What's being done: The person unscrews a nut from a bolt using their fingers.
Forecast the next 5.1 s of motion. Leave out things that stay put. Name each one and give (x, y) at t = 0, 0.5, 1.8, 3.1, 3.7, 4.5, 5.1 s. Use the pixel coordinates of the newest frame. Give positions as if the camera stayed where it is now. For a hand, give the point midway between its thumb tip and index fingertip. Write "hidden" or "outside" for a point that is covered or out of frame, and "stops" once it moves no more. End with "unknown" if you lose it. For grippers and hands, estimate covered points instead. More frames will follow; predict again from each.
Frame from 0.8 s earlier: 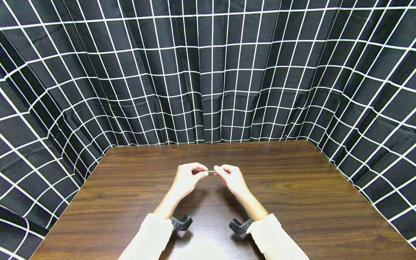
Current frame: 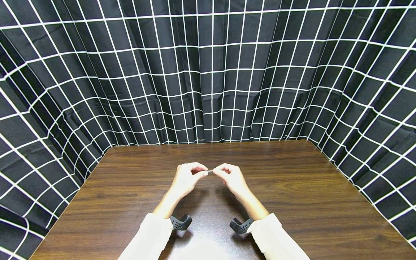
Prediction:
silver bolt: (209, 171) (209, 171) (209, 171) (208, 171) (207, 176) (202, 187) (201, 188)
small metal nut: (214, 171) (215, 170) (214, 171) (214, 171) (214, 176) (219, 187) (218, 187)
left hand: (211, 171) (210, 172) (210, 172) (210, 172) (208, 176) (204, 187) (203, 189)
right hand: (218, 172) (218, 171) (218, 171) (218, 172) (218, 178) (223, 187) (222, 187)

